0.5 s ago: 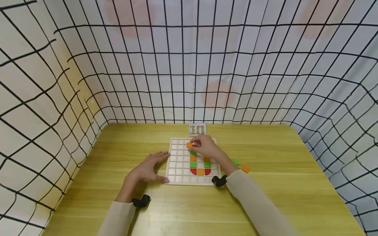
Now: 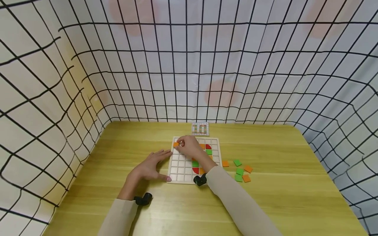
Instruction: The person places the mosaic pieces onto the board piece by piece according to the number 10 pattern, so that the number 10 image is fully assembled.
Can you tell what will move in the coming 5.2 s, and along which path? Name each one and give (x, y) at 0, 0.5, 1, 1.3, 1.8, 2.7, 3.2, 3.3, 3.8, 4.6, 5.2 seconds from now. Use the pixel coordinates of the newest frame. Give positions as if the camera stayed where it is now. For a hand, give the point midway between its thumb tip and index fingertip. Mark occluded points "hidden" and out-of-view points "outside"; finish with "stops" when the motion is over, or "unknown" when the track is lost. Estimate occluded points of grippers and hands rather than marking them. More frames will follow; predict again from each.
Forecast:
green square tile: (237, 163) (237, 163) (237, 163) (237, 163) (237, 163) (237, 163) (238, 161) (238, 159) (229, 150) (193, 143) (184, 145)
right hand: (179, 145) (180, 145) (184, 143) (198, 145) (224, 152) (240, 162) (242, 162) (241, 160) (231, 152) (196, 145) (187, 145)

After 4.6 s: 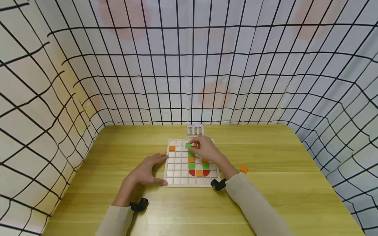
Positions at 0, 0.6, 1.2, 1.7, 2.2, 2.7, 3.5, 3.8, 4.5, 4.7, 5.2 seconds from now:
green square tile: (188, 146) (179, 148) stops
orange square tile: (244, 170) (244, 170) (244, 170) (244, 170) hidden hidden (244, 168) (247, 166) (244, 160) (237, 157) (216, 154)
right hand: (191, 147) (182, 147) (181, 147) (190, 145) (218, 153) (240, 164) (245, 167) (248, 166) (245, 161) (238, 159) (218, 155)

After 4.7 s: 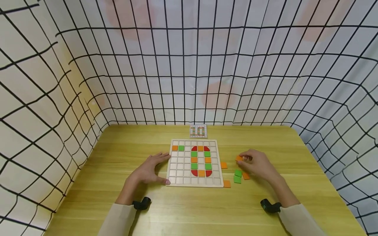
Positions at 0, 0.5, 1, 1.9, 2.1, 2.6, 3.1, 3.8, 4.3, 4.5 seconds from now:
orange square tile: (239, 158) (219, 154) (195, 151) (180, 153) stops
right hand: (241, 159) (220, 155) (197, 152) (183, 154) (183, 153) (194, 152) (214, 155) (237, 167) (241, 169) (242, 169)

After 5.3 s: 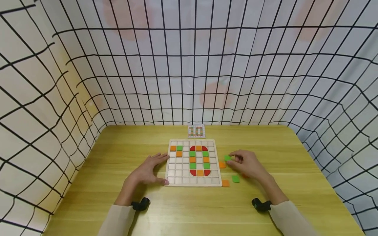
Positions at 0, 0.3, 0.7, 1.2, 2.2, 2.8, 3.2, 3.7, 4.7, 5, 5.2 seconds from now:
green square tile: (227, 158) (213, 157) (197, 157) (183, 158) (179, 159) stops
orange square tile: (245, 174) (245, 174) (245, 174) (245, 174) (245, 174) (245, 174) hidden hidden (244, 171) (238, 167) (232, 165)
right hand: (230, 160) (215, 159) (199, 158) (186, 160) (182, 159) (198, 157) (216, 160) (241, 168) (246, 172) (239, 168) (233, 166)

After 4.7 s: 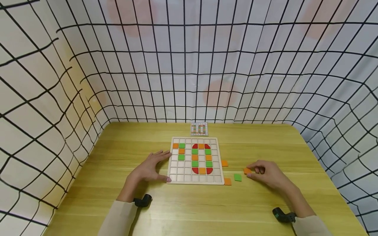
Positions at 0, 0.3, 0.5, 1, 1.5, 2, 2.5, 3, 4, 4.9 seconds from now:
orange square tile: (247, 170) (241, 166) (235, 163) (211, 159) (187, 161) (181, 163) stops
right hand: (248, 171) (242, 167) (236, 165) (214, 161) (189, 162) (183, 163) (184, 162) (197, 161) (236, 170) (240, 176)

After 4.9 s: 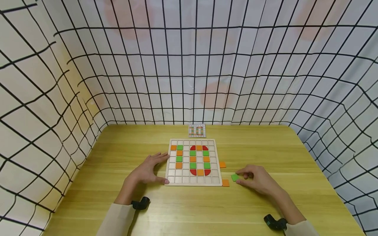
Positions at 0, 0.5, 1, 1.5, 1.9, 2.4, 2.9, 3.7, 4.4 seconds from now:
green square tile: (234, 177) (230, 168) (217, 165) (198, 165) (185, 169) (179, 171) stops
right hand: (238, 177) (234, 170) (221, 167) (200, 167) (188, 170) (183, 172) (185, 171) (211, 163) (227, 165)

